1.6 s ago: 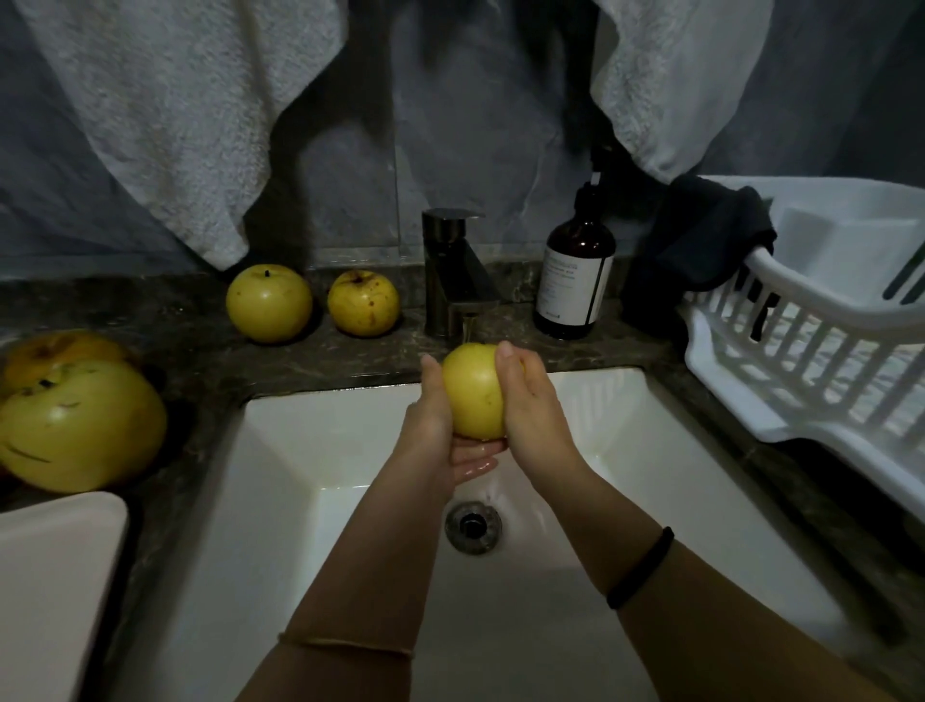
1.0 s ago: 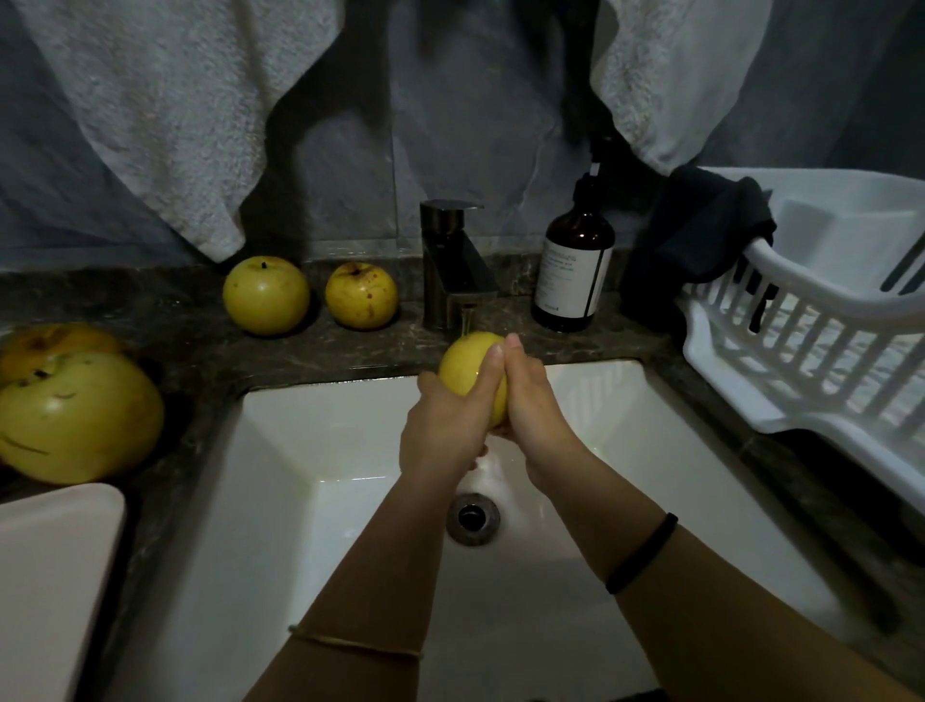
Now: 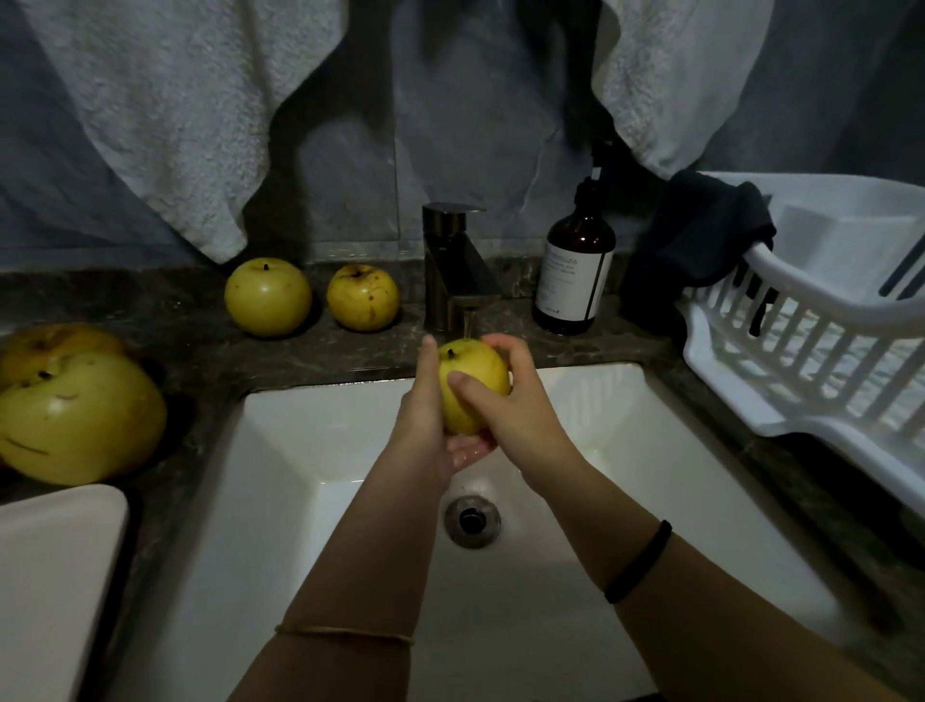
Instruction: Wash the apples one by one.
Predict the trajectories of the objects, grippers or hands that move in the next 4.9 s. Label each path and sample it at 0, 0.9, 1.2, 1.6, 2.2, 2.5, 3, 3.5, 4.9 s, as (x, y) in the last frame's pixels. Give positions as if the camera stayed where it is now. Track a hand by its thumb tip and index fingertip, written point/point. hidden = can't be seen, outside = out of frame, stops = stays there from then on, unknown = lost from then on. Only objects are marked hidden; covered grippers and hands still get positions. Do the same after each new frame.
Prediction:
yellow apple with brown scars: (471, 384) (479, 381) (458, 386) (472, 388) (467, 384) (471, 385) (490, 404) (487, 405) (465, 378)
left hand: (438, 334)/(472, 378) (482, 341)/(466, 359) (429, 347)/(478, 385) (472, 334)/(488, 369) (428, 340)/(478, 396) (437, 340)/(486, 404) (469, 344)/(486, 403) (467, 344)/(477, 395) (441, 370)/(471, 392)
right hand: (448, 369)/(473, 333) (500, 332)/(494, 326) (433, 379)/(453, 325) (473, 352)/(483, 330) (448, 363)/(475, 322) (506, 338)/(477, 326) (489, 353)/(492, 357) (491, 357)/(474, 356) (433, 381)/(473, 320)

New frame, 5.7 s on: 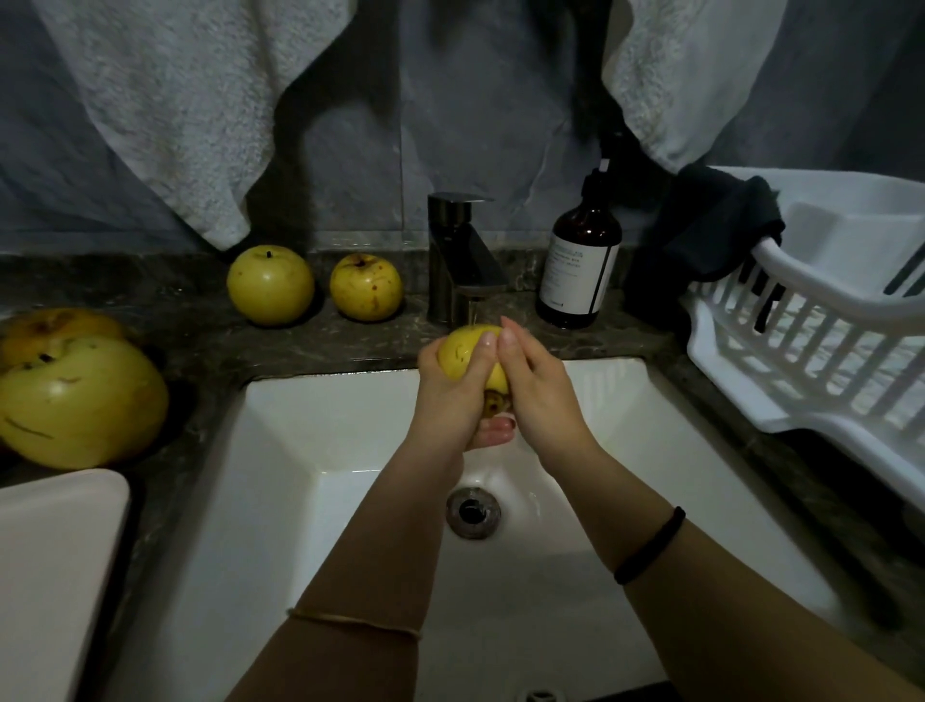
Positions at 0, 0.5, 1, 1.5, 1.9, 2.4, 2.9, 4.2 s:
yellow apple with brown scars: (477, 368) (494, 360) (503, 355) (498, 355) (485, 364) (478, 376) (467, 377) (518, 356)
left hand: (480, 328)/(463, 334) (517, 329)/(475, 326) (508, 378)/(476, 331) (500, 368)/(464, 328) (474, 350)/(469, 353) (454, 330)/(466, 353) (436, 330)/(476, 386) (377, 349)/(420, 368)
right hand: (499, 329)/(497, 312) (528, 316)/(519, 315) (546, 317)/(530, 324) (539, 318)/(527, 323) (510, 326)/(510, 317) (465, 349)/(479, 329) (479, 326)/(467, 329) (557, 326)/(490, 358)

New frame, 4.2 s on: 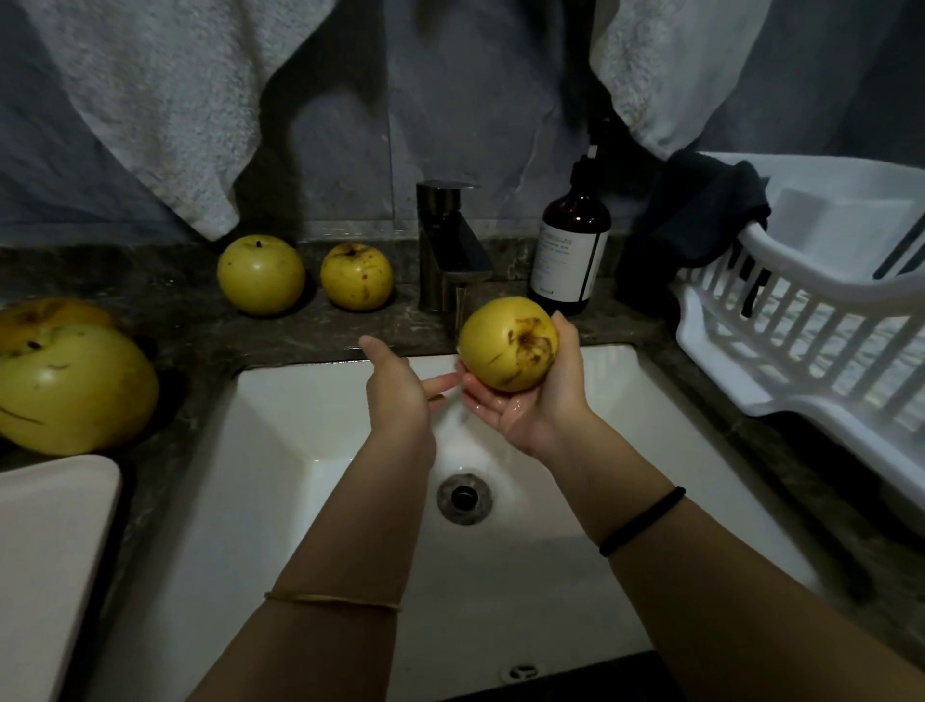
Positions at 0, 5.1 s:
yellow apple with brown scars: (507, 343) outside
yellow apple with small dark specks: (260, 275) (301, 332)
left hand: (366, 336)/(411, 357) (264, 448)/(287, 455)
right hand: (545, 313)/(479, 345) (258, 353)/(321, 285)

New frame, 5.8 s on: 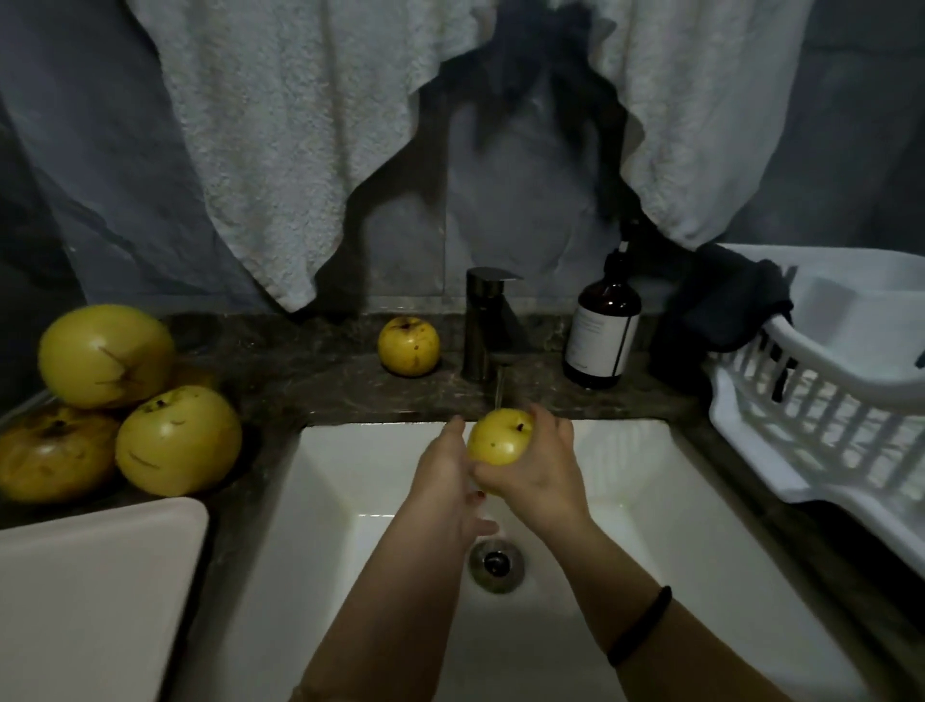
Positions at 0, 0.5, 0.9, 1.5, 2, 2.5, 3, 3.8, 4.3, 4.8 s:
left hand: (464, 419)/(473, 441) (488, 406)/(495, 424) (499, 395)/(492, 409) (475, 389)/(494, 423) (514, 389)/(483, 387) (476, 388)/(466, 408) (506, 391)/(484, 388) (464, 392)/(480, 418) (487, 389)/(481, 402) (494, 401)/(501, 409)
right hand: (466, 464)/(526, 398) (470, 453)/(494, 390) (509, 400)/(515, 389) (484, 400)/(518, 382) (530, 388)/(519, 415) (487, 404)/(516, 391) (526, 393)/(522, 404) (536, 392)/(516, 389) (541, 386)/(523, 392) (552, 405)/(541, 404)

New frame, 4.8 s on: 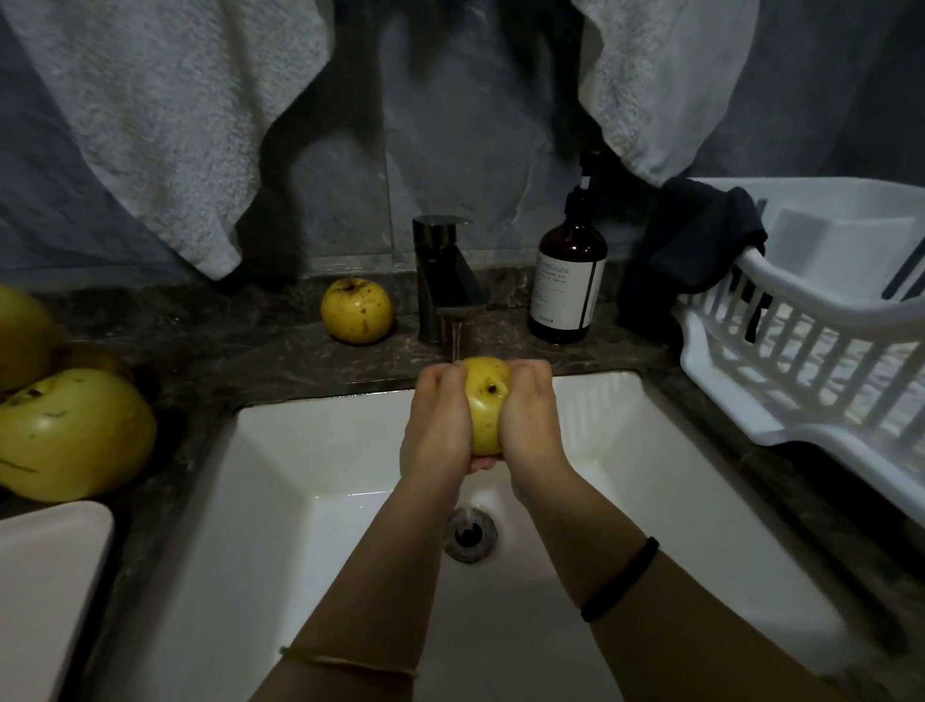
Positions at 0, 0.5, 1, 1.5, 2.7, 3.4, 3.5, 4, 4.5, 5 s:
yellow apple with small dark specks: (483, 405) (474, 397) (460, 396) (462, 405) (451, 401) (460, 404) (462, 405) (469, 402) (470, 402) (452, 402)
left hand: (453, 363)/(462, 371) (457, 344)/(454, 367) (428, 355)/(445, 390) (449, 349)/(455, 376) (441, 351)/(436, 380) (427, 338)/(451, 390) (451, 338)/(462, 389) (483, 356)/(461, 364) (473, 347)/(472, 370) (445, 350)/(484, 378)
right hand: (517, 362)/(505, 362) (517, 343)/(494, 336) (457, 357)/(476, 358) (479, 346)/(482, 349) (476, 359)/(479, 340) (471, 355)/(480, 354) (470, 355)/(488, 344) (487, 349)/(492, 357) (476, 348)/(474, 346) (431, 376)/(442, 340)

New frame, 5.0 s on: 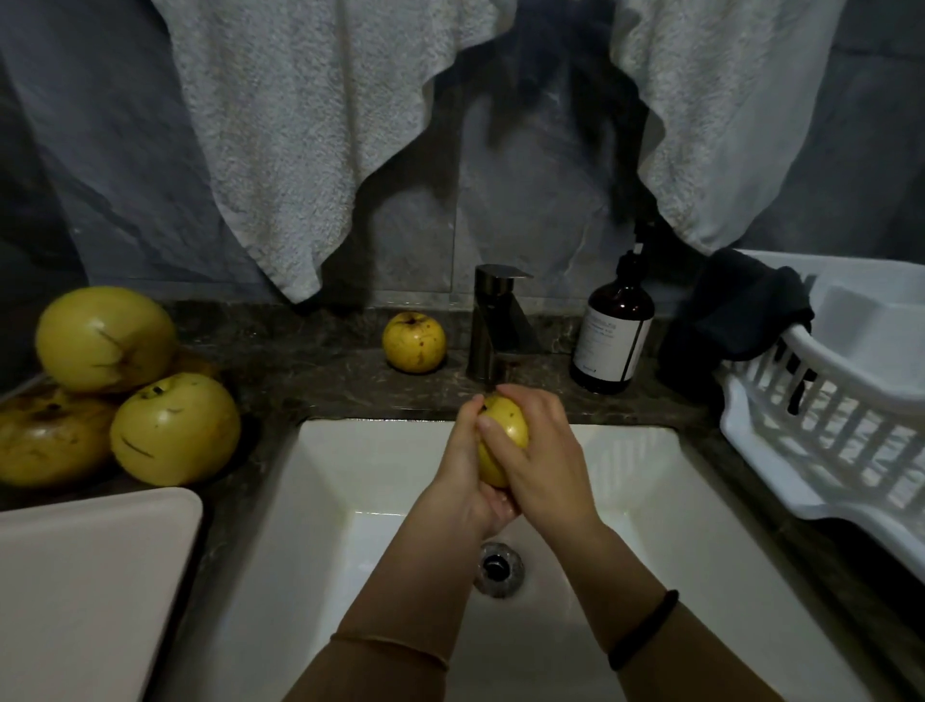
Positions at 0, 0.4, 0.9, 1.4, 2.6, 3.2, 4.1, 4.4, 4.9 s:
yellow apple with small dark specks: (499, 439) (502, 434) (513, 427) (516, 436) (506, 431) (507, 431) (506, 430) (502, 429) (541, 420)
left hand: (497, 390)/(530, 419) (477, 391)/(521, 440) (472, 403)/(531, 466) (523, 388)/(494, 397) (495, 388)/(478, 397) (503, 376)/(516, 422) (452, 396)/(485, 441) (448, 398)/(469, 428) (440, 391)/(431, 398)
right hand: (483, 412)/(494, 379) (556, 395)/(534, 394) (551, 395)/(523, 415) (545, 392)/(534, 404) (525, 427)/(528, 398) (527, 389)/(529, 376) (485, 408)/(524, 377) (476, 424)/(519, 383) (579, 385)/(525, 422)

